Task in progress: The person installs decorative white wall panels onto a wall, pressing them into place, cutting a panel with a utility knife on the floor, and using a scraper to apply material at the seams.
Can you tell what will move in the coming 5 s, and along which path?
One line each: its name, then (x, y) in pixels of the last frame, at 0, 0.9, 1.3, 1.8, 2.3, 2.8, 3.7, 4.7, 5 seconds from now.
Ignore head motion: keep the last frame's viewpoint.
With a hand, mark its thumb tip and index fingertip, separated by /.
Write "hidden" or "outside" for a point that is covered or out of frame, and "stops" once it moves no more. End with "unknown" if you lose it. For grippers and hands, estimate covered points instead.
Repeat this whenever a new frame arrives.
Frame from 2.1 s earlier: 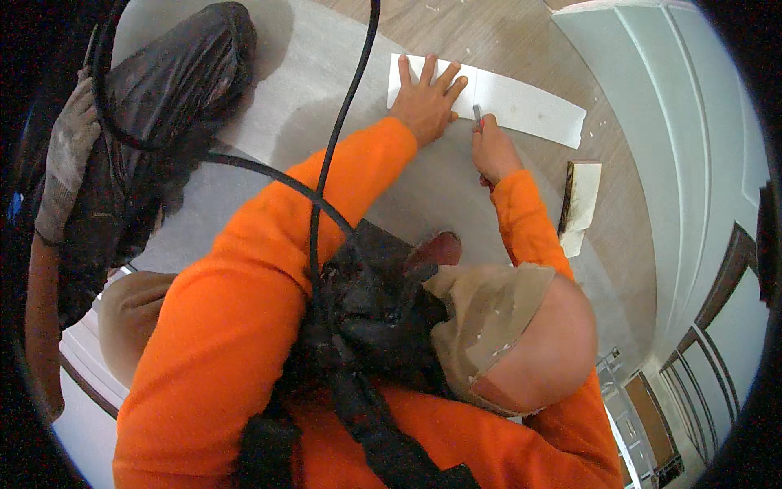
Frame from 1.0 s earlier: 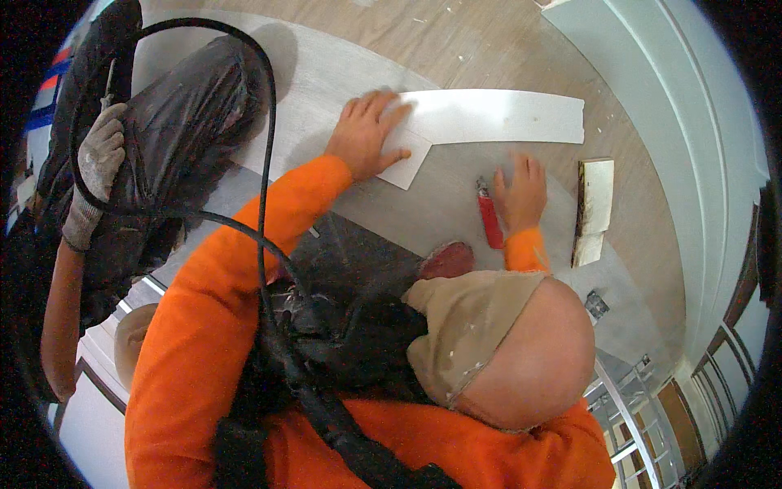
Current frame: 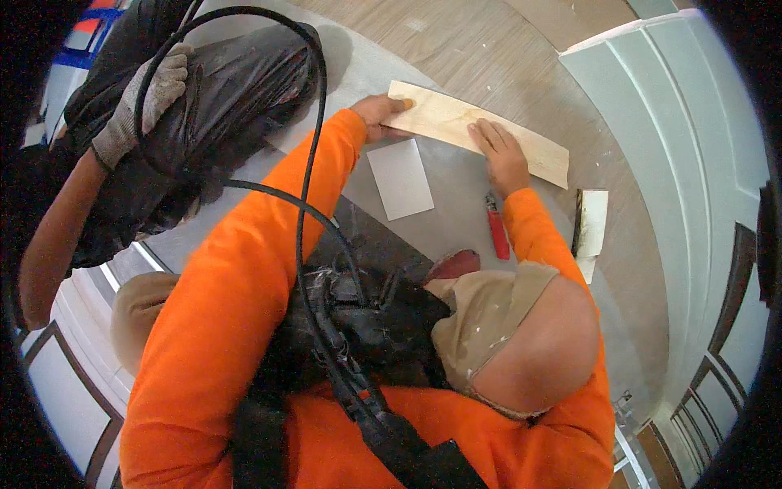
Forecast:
long white panel strip: (489, 131) (499, 135) (505, 159) (513, 131) (532, 139) stops
small white panel piece: (400, 178) (400, 178) (400, 178) (400, 178) (374, 171) hidden hidden hidden hidden
small white panel piece: hidden hidden hidden (424, 41) (398, 156) (399, 157) (452, 112) outside hidden
left hand: (410, 102)/(412, 106) (438, 16)/(424, 32) (447, 47)/(440, 67) (408, 17)/(406, 21) (388, 119)/(378, 109) (387, 142)/(371, 124) (414, 107)/(414, 101) outside unknown
right hand: (489, 148)/(474, 127) (512, 129)/(508, 112) (500, 124)/(487, 109) (511, 104)/(517, 96) (416, 162)/(419, 140) (416, 161)/(425, 142) (482, 128)/(482, 116) outside unknown

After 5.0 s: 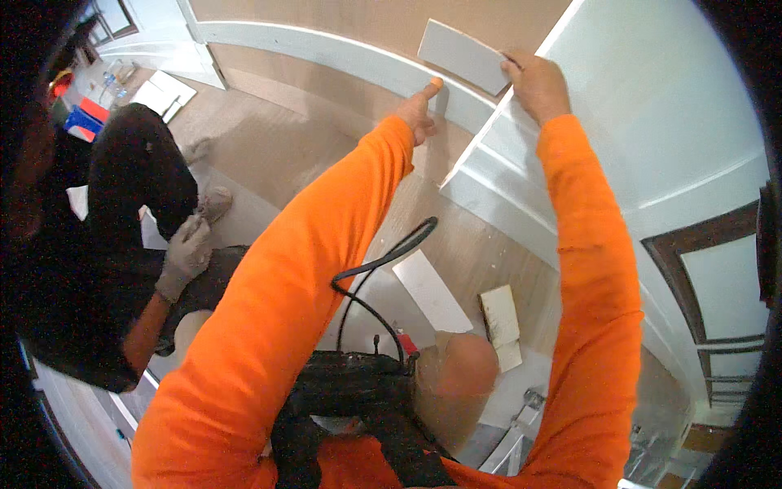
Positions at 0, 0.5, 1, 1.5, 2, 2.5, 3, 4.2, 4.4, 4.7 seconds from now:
small white panel piece: (464, 56) (465, 62) (461, 70) (458, 78) (469, 105) (471, 109) (460, 106) (456, 99) (455, 100) (468, 106)
left hand: (439, 83)/(419, 101) (454, 88)/(447, 105) (454, 89)/(437, 111) (456, 86)/(434, 109) (456, 83)/(433, 113) (462, 88)/(436, 92) (449, 79)/(429, 89) (449, 77)/(442, 88) (451, 81)/(448, 87) (453, 77)/(449, 94)
right hand: (505, 63)/(507, 54) (498, 63)/(502, 60) (497, 81)/(500, 67) (497, 98)/(490, 85) (487, 123)/(488, 108) (468, 139)/(479, 141) (453, 142)/(472, 138) (493, 99)/(479, 102) (494, 103)/(483, 102) (479, 123)/(485, 120)

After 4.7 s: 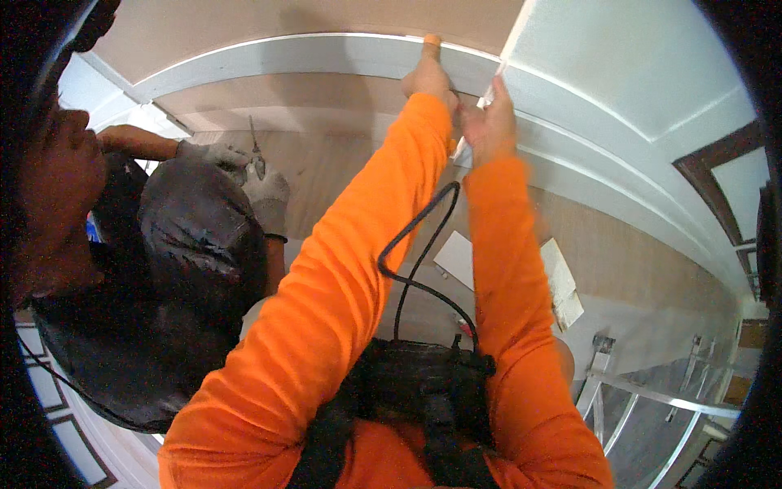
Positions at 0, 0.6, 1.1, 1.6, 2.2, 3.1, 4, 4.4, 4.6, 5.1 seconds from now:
red utility knife: (466, 329) (466, 329) (466, 329) (462, 262) (487, 110) (483, 109) (477, 124) (481, 96) (492, 87) (500, 95)
small white panel piece: (459, 65) (449, 69) (450, 74) (452, 78) (446, 65) (448, 67) (458, 70) (453, 63) (458, 67) (436, 65)
left hand: (433, 38)/(431, 57) (415, 33)/(419, 47) (418, 20)/(422, 25) (412, 28)/(422, 30) (418, 33)/(417, 44) (411, 29)/(426, 35) (418, 31)/(431, 46) (417, 33)/(426, 55) (430, 49)/(420, 74) (436, 91)/(401, 65)
right hand: (478, 80)/(480, 74) (471, 101)/(483, 89) (480, 261)/(489, 252) (460, 271)/(462, 256) (470, 112)/(471, 110) (471, 110)/(467, 115) (469, 129)/(467, 130) (465, 88)/(462, 87) (478, 78)/(470, 77) (487, 85)/(478, 81)

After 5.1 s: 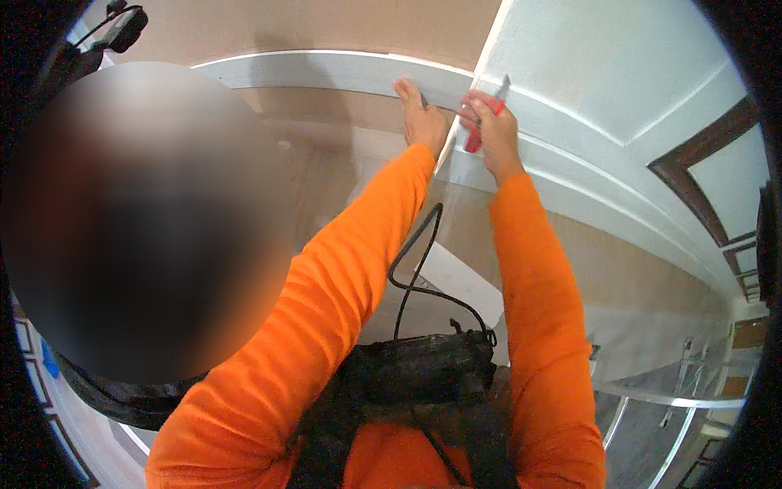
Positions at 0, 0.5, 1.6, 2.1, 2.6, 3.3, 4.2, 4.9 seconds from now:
red utility knife: (494, 106) (557, 220) (555, 238) (550, 238) (558, 245) stops
small white panel piece: (434, 81) (434, 80) (425, 73) (417, 75) (431, 79) (434, 78) (432, 76) (428, 75)
left hand: (433, 106)/(401, 79) (451, 100)/(405, 79) (448, 92)/(393, 77) (443, 92)/(421, 102) (454, 95)/(447, 106) (453, 95)/(450, 104) (445, 92)/(439, 99) (447, 90)/(444, 96)
right hand: (481, 100)/(473, 96) (552, 223)/(550, 227) (545, 244)/(544, 246) (540, 242)/(540, 246) (549, 250)/(547, 253) stops

